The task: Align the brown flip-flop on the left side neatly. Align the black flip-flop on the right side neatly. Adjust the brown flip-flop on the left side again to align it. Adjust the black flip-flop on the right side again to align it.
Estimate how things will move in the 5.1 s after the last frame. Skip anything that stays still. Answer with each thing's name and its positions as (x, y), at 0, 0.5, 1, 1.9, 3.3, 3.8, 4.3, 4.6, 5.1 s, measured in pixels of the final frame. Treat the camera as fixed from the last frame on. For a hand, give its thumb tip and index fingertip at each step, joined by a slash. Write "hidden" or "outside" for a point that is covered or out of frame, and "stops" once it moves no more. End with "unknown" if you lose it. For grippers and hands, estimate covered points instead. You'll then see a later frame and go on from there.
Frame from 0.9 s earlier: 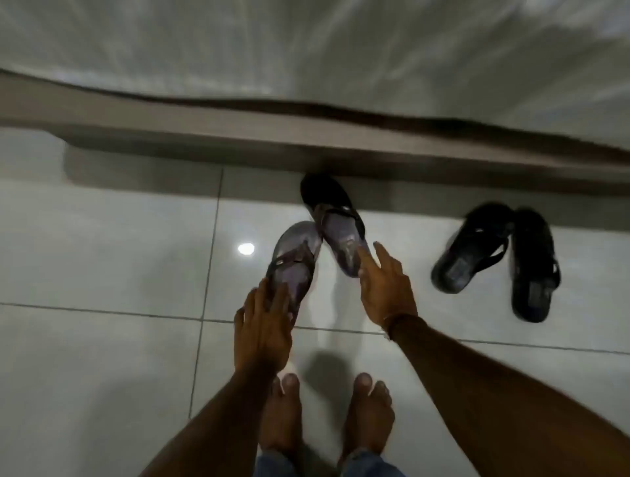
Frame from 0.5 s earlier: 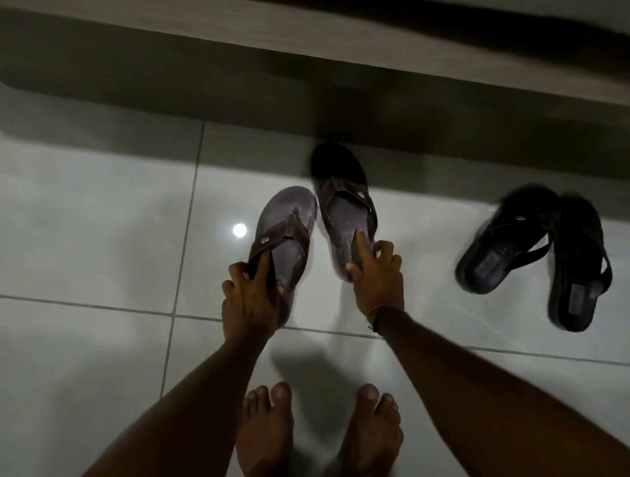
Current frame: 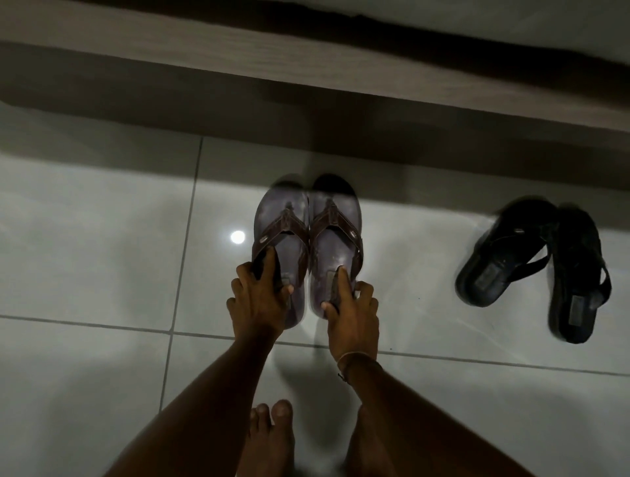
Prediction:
brown flip-flop: (281, 252) (274, 252) (274, 252) (274, 252) (273, 260) (269, 267) stops
brown flip-flop: (335, 245) (329, 246) (329, 246) (329, 246) (326, 261) stops
black flip-flop: (505, 251) (505, 251) (514, 250) (533, 266) (533, 266) (533, 266) (533, 266) (532, 263) (526, 280)
left hand: (293, 287)/(269, 251) (357, 315)/(342, 295) (504, 282)/(503, 252) (534, 341)/(515, 317) (266, 320)/(255, 275) (265, 325)/(250, 292) (515, 328)/(509, 298) (546, 319)/(540, 279) (536, 337)/(531, 294)
right hand: (325, 303)/(346, 267) (458, 344)/(475, 320) (587, 315)/(600, 293) (579, 331)/(593, 319) (315, 315)/(334, 283) (348, 323)/(366, 293) (596, 342)/(607, 325) (599, 319)/(603, 293) (590, 331)/(593, 302)

